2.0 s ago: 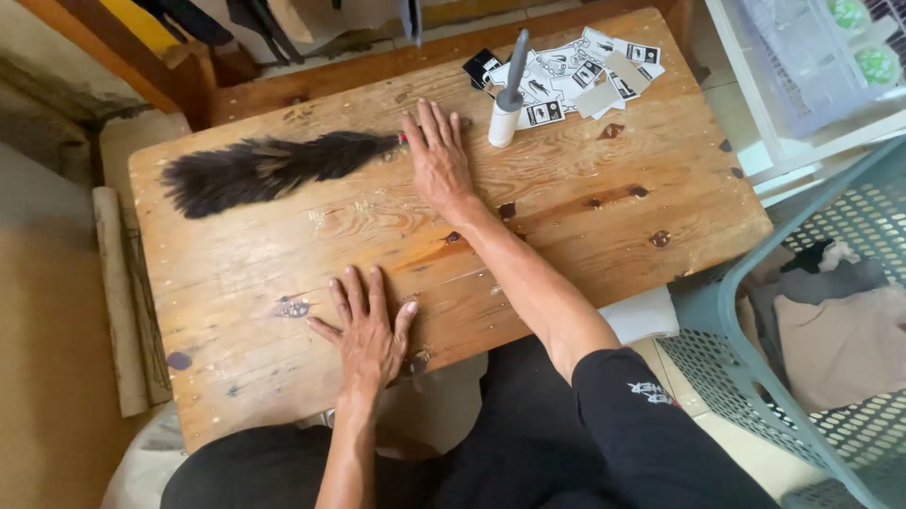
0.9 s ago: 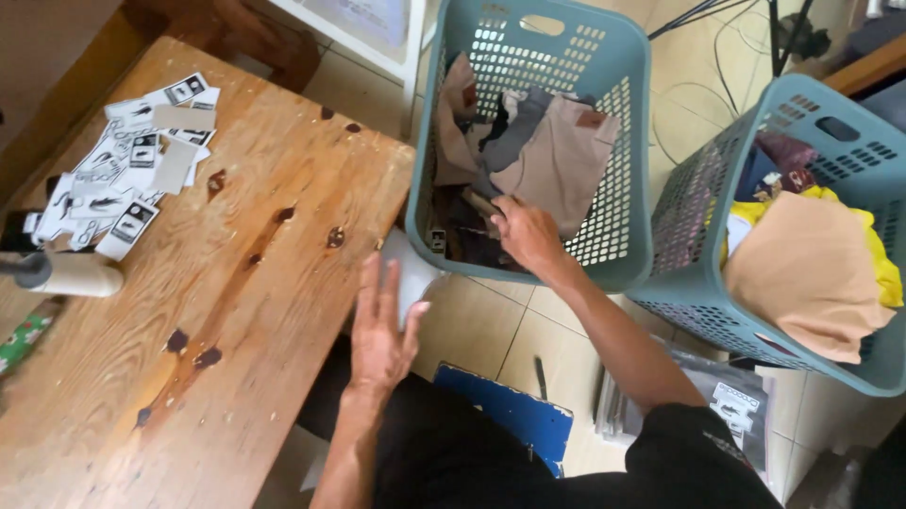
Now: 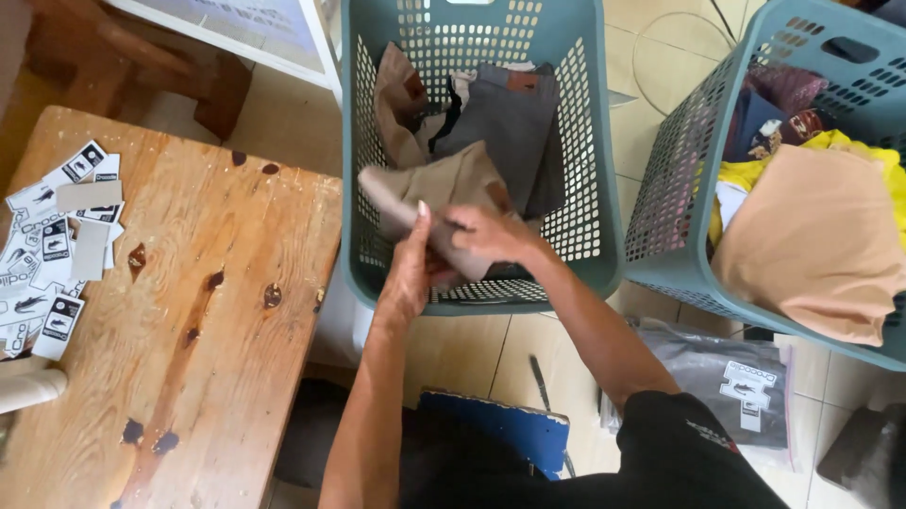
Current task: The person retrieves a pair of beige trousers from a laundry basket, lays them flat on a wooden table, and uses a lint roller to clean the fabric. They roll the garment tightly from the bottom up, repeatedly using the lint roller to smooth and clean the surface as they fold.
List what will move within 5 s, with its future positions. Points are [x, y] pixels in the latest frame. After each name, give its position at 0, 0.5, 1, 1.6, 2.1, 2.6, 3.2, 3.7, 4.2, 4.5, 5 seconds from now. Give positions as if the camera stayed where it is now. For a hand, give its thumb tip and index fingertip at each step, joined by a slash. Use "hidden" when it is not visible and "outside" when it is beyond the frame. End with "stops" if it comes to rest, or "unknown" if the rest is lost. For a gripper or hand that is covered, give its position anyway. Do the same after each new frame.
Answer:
beige trousers: [442, 198] [395, 217] [267, 374] outside outside outside outside outside outside outside outside
left hand: [424, 199]/[438, 220] [403, 238]/[389, 229] [313, 417]/[292, 397] outside outside outside outside outside outside outside outside
right hand: [443, 239]/[435, 222] [475, 305]/[432, 318] [335, 349]/[346, 272] outside outside [184, 430]/[164, 421] outside [198, 203]/[201, 149] [132, 506]/[102, 452] [126, 493]/[104, 435] outside/[49, 506]

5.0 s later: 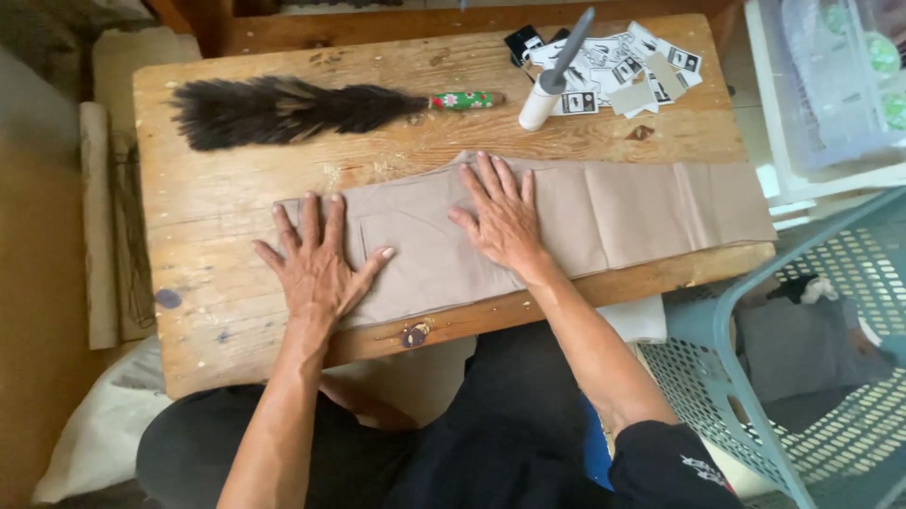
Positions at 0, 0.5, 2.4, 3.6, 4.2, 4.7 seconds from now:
beige trousers: [527, 229] [519, 229] [557, 217] stops
white lint roller with gray handle: [548, 86] [548, 86] hidden [527, 191] [460, 259] [519, 262]
left hand: [390, 255]/[339, 199] [394, 252]/[340, 200] [496, 300]/[464, 237] [470, 302]/[440, 250] [482, 326]/[414, 249] [484, 331]/[423, 250]
right hand: [452, 212]/[464, 169] [506, 252]/[525, 204] unknown

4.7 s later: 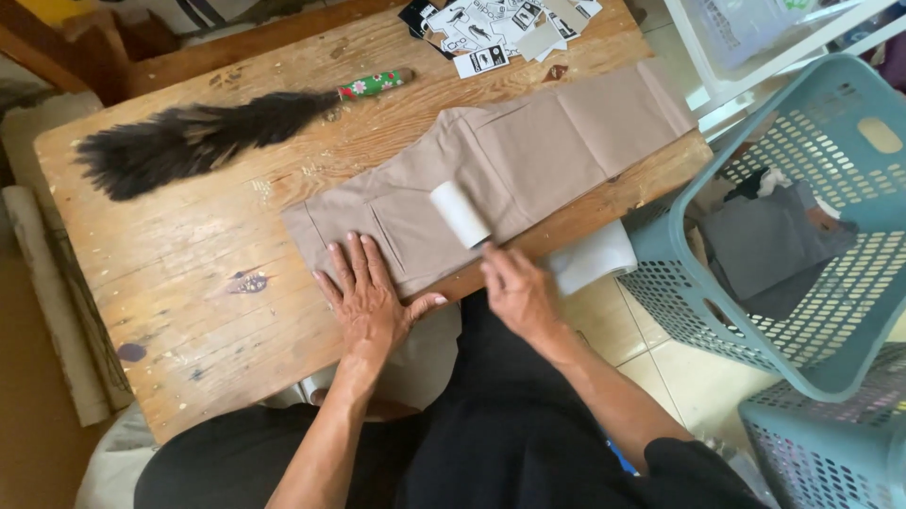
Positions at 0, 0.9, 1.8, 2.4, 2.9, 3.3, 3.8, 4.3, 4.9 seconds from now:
white lint roller with gray handle: [471, 230] [457, 240] [426, 185] [320, 247] [312, 226] [318, 251] [337, 283] [365, 305] [375, 303]
left hand: [447, 302]/[369, 240] [338, 298]/[300, 264] [339, 301]/[304, 282] [337, 298]/[305, 282] [337, 293]/[309, 287] [285, 290]/[257, 292] [223, 279]/[206, 288] [266, 273]/[259, 280] [308, 277]/[305, 261]
right hand: [483, 272]/[481, 259] [457, 284]/[456, 269] [426, 232]/[424, 214] [349, 274]/[332, 261] [346, 246]/[346, 238] [355, 261]/[347, 255] [373, 291]/[361, 283] [392, 328]/[381, 317] [398, 331]/[392, 315]

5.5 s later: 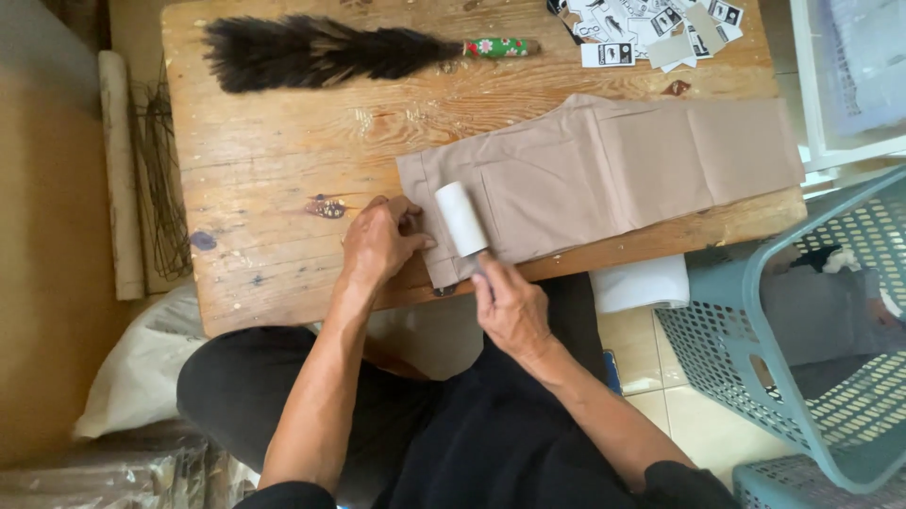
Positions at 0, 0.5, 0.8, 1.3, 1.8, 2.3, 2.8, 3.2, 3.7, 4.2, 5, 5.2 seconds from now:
white lint roller with gray handle: [469, 238] [465, 207] [456, 187] [444, 178] [512, 156] [521, 98] [477, 143] [602, 142] [612, 178] [619, 210] [474, 274] [524, 247]
left hand: [426, 247]/[419, 213] [430, 248]/[421, 216] [441, 251]/[416, 214] [437, 252]/[412, 214] [441, 251]/[417, 218] [451, 251]/[435, 200] [451, 248]/[435, 195] [454, 252]/[434, 196] [453, 266]/[433, 195] [455, 269]/[435, 195] [444, 276]/[428, 179] [440, 275]/[417, 178]
right hand: [485, 274]/[483, 258] [477, 242]/[476, 226] [469, 229]/[470, 213] [460, 210]/[457, 194] [513, 198]/[516, 182] [549, 116]/[545, 114] [498, 181]/[493, 158] [591, 183]/[593, 169] [595, 219]/[599, 204] [600, 247]/[605, 238] [495, 304]/[491, 291] [516, 292]/[516, 279]

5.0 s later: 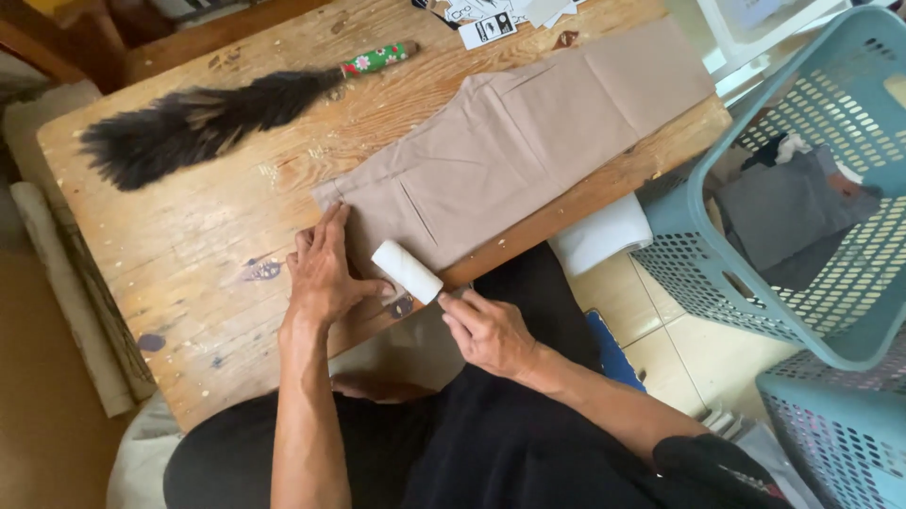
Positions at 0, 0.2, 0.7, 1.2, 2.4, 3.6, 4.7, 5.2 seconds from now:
beige trousers: [517, 141] [517, 141] [517, 141] [517, 141] [517, 141] [496, 162] [463, 180] [463, 180]
white lint roller with gray handle: [422, 284] [461, 243] [436, 266] [410, 268] [407, 186] [410, 190] [526, 116] [522, 154]
left hand: [391, 297]/[344, 209] [388, 297]/[334, 211] [389, 298]/[335, 212] [391, 297]/[328, 212] [482, 308]/[427, 241] [414, 270]/[392, 229] [417, 255]/[370, 211] [421, 265]/[369, 211]
right hand: [452, 307]/[444, 295] [467, 289]/[463, 277] [461, 296]/[455, 285] [444, 291]/[438, 282] [442, 213]/[433, 203] [436, 222]/[425, 201] [514, 163]/[516, 150] [519, 198]/[519, 183]

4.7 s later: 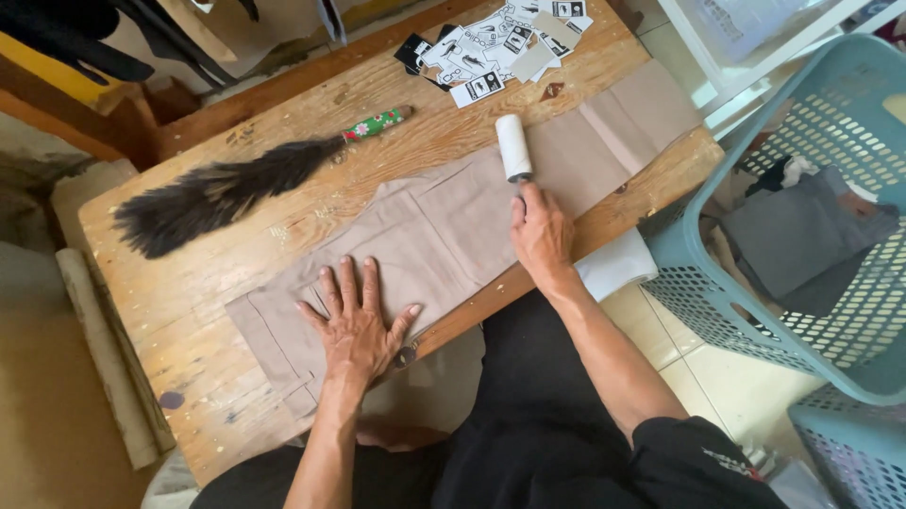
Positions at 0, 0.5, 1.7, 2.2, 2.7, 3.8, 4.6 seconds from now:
beige trousers: [460, 226] [460, 226] [460, 226] [461, 238] [401, 272] stops
white lint roller with gray handle: [517, 165] [516, 201] [467, 299] [555, 224] [541, 232] [496, 206] [461, 223]
left hand: [418, 305]/[373, 264] [422, 314]/[371, 264] [426, 318]/[369, 264] [494, 284]/[456, 227] [409, 325]/[372, 272] [428, 304]/[363, 249] [427, 307]/[359, 254]
right hand: [508, 210]/[509, 197] [516, 243]/[514, 228] [494, 324]/[489, 312] [558, 263]/[561, 250] [542, 272]/[543, 261] [495, 251]/[494, 236] [482, 256]/[476, 246]

